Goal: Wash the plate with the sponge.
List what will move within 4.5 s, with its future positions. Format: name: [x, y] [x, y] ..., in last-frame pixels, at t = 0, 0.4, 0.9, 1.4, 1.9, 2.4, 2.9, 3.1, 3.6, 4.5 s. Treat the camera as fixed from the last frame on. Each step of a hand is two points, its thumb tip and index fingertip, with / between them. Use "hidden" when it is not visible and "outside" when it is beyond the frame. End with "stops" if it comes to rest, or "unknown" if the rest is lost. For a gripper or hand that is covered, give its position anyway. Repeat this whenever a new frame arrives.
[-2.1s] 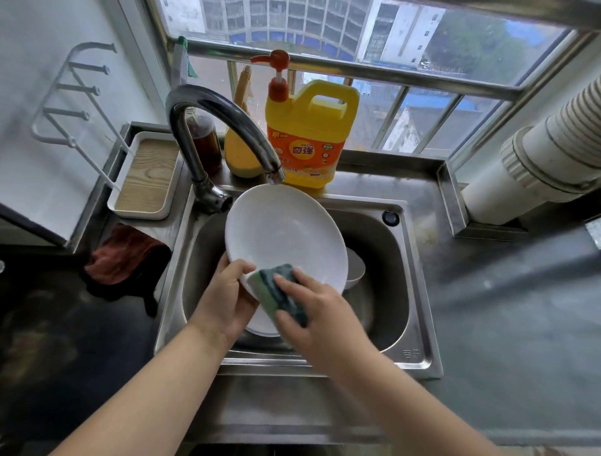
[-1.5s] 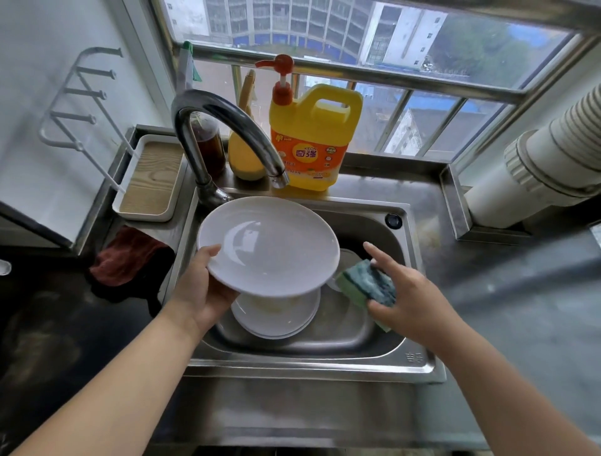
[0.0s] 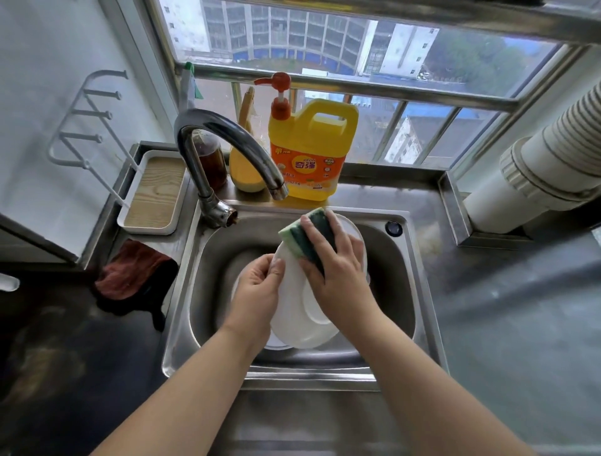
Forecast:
white plate: [315, 280] [306, 284] [296, 284] [297, 284] [307, 282] [307, 263] [307, 268] [307, 273] [286, 280] [276, 268]
green sponge: [309, 237] [293, 240] [310, 230] [332, 234] [344, 237] [363, 244] [332, 217] [300, 226] [298, 221] [316, 222]
left hand: [283, 258]/[298, 261] [276, 255]/[291, 257] [271, 254]/[285, 262] [271, 255]/[288, 262] [264, 256]/[282, 263] [265, 279]/[268, 273] [266, 237]/[279, 246] [268, 243]/[281, 256] [248, 249]/[262, 264] [231, 243]/[244, 256]
right hand: [302, 255]/[305, 214] [288, 255]/[290, 220] [306, 241]/[313, 207] [326, 231]/[340, 207] [339, 228]/[348, 213] [352, 239]/[364, 219] [324, 221]/[328, 183] [283, 240]/[290, 196] [288, 227]/[301, 192] [311, 218]/[329, 200]

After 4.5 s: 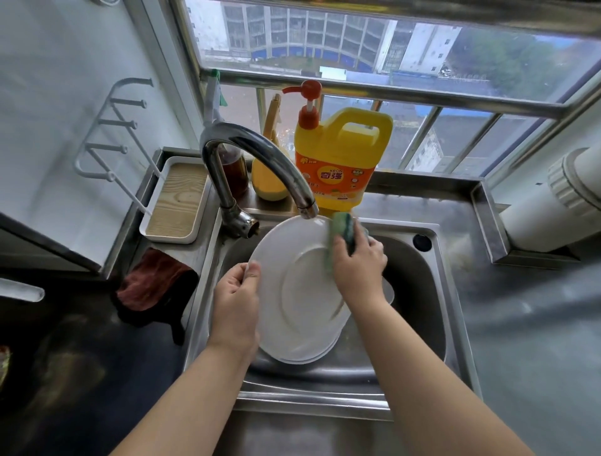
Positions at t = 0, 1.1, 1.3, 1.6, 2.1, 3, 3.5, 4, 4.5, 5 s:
white plate: [300, 287] [325, 298] [319, 293] [312, 300] [309, 292] [328, 307] [321, 301] [313, 294] [298, 283] [310, 289]
green sponge: [342, 237] [323, 237] [351, 231] [319, 238] [349, 240] [362, 235] [354, 233] [358, 244] [359, 275] [308, 273]
left hand: [254, 260]/[268, 273] [290, 251]/[302, 263] [279, 255]/[293, 270] [276, 261]/[290, 277] [262, 259]/[279, 272] [294, 256]/[305, 261] [275, 255]/[294, 269] [260, 253]/[278, 263] [237, 254]/[250, 257] [252, 255]/[268, 260]
right hand: [337, 233]/[356, 214] [308, 249]/[319, 209] [342, 231]/[358, 205] [310, 245]/[325, 208] [344, 238]/[361, 221] [351, 242]/[367, 202] [349, 233]/[365, 208] [349, 246]/[370, 223] [350, 275]/[369, 252] [302, 296]/[304, 261]

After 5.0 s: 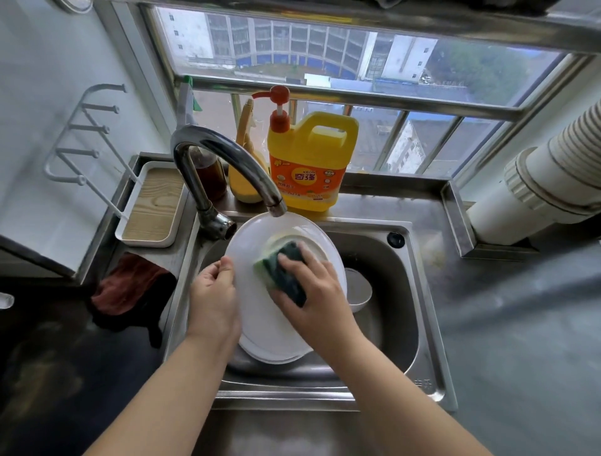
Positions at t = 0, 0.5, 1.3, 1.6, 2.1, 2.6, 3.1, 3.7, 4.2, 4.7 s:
white plate: [285, 286] [287, 290] [286, 291] [276, 289] [295, 298] [280, 278] [285, 282] [306, 299] [300, 307] [272, 282]
green sponge: [282, 270] [279, 256] [282, 252] [297, 315] [303, 237] [343, 261] [295, 301] [346, 251] [302, 240] [350, 315]
left hand: [227, 254]/[243, 259] [226, 264]/[242, 269] [229, 262]/[244, 267] [214, 267]/[224, 270] [243, 264]/[259, 272] [216, 256]/[228, 256] [234, 275]/[243, 273] [247, 275]/[260, 273] [253, 278]/[267, 282] [209, 273]/[215, 272]
right hand: [275, 292]/[278, 258] [273, 274]/[276, 240] [278, 270]/[280, 235] [298, 338]/[284, 306] [299, 244]/[304, 213] [337, 260]/[343, 243] [284, 320]/[291, 284] [338, 257]/[347, 234] [297, 250]/[307, 220] [341, 312]/[346, 292]

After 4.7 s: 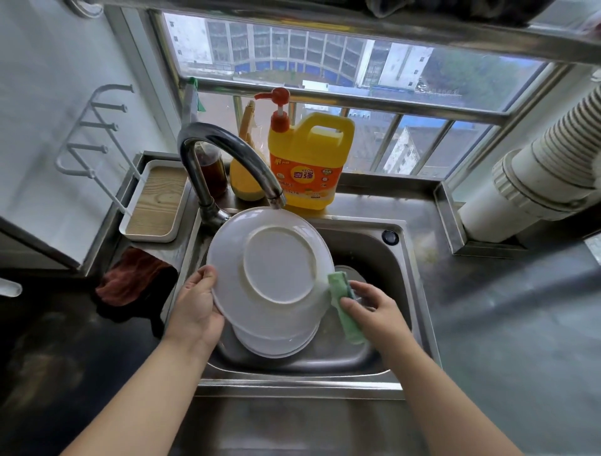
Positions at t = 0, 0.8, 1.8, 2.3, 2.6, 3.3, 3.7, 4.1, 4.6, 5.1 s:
white plate: [271, 274] [279, 290] [313, 287] [267, 296] [263, 305] [243, 306] [228, 306] [214, 310] [196, 316] [237, 299]
green sponge: [346, 307] [334, 271] [333, 325] [358, 298] [346, 286] [356, 290] stops
white plate with brown stain: [275, 342] [275, 342] [275, 342] [275, 342] [275, 342] [275, 342] [277, 287] [266, 302] [263, 305] [312, 275]
left hand: [211, 265]/[217, 263] [230, 258]/[240, 260] [264, 297]/[269, 301] [225, 311]/[224, 300] [221, 315]/[217, 302] [191, 327]/[189, 308] [175, 338]/[174, 317] [159, 348]/[157, 328] [141, 356]/[134, 337] [190, 323]/[186, 306]
right hand: [337, 303]/[342, 284] [329, 270]/[321, 224] [331, 321]/[324, 297] [344, 290]/[361, 286] [338, 287]/[348, 282] [314, 318]/[323, 325] [304, 319]/[317, 327] [309, 324]/[320, 324] [318, 314]/[320, 309] [362, 272]/[370, 276]

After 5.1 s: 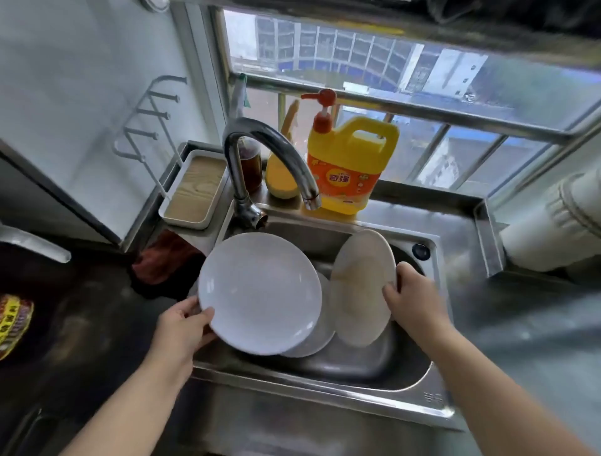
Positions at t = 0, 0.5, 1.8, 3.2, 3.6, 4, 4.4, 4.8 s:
white plate: [260, 293] [288, 297] [282, 333] stops
green sponge: [378, 301] [378, 301] [378, 301] [339, 300] [295, 318] [328, 277] [329, 306] [310, 251]
white plate with brown stain: [362, 288] [382, 269] [322, 211] [294, 262] [280, 264] [296, 273] [306, 276] [327, 285]
left hand: [213, 310]/[211, 293] [251, 302]/[249, 287] [280, 307]/[281, 289] [261, 306]/[264, 284] [262, 302]/[262, 278] [278, 303]/[281, 277] [278, 307]/[285, 282] [292, 310]/[302, 284]
right hand: [389, 284]/[397, 290] [428, 303]/[436, 309] [352, 321]/[351, 327] [346, 315]/[334, 286] [303, 340]/[289, 302] [327, 285]/[332, 254] [338, 323]/[322, 291] [309, 261]/[311, 231]

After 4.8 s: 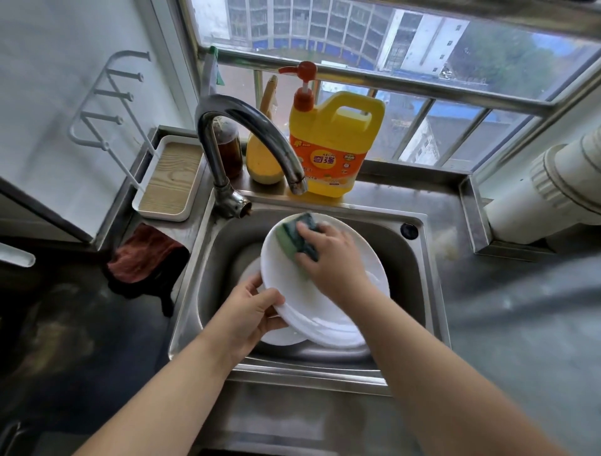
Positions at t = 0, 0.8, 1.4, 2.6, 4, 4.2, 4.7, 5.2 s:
green sponge: [298, 238] [342, 249] [332, 291] [323, 299] [332, 303] [355, 270] [285, 279] [298, 257]
white plate with brown stain: [325, 280] [315, 290] [281, 246] [297, 285] [298, 264] [306, 273] [315, 281] [338, 298]
left hand: [283, 300]/[292, 272] [273, 309]/[280, 278] [261, 277]/[257, 246] [250, 271]/[263, 266] [265, 294]/[265, 256] [269, 300]/[272, 263] [276, 308]/[285, 270] [297, 321]/[304, 278]
right hand: [297, 248]/[298, 217] [348, 263]/[342, 234] [330, 302]/[329, 274] [324, 291]/[319, 267] [337, 319]/[318, 289] [360, 285]/[344, 254] [293, 299]/[275, 269] [303, 276]/[287, 245]

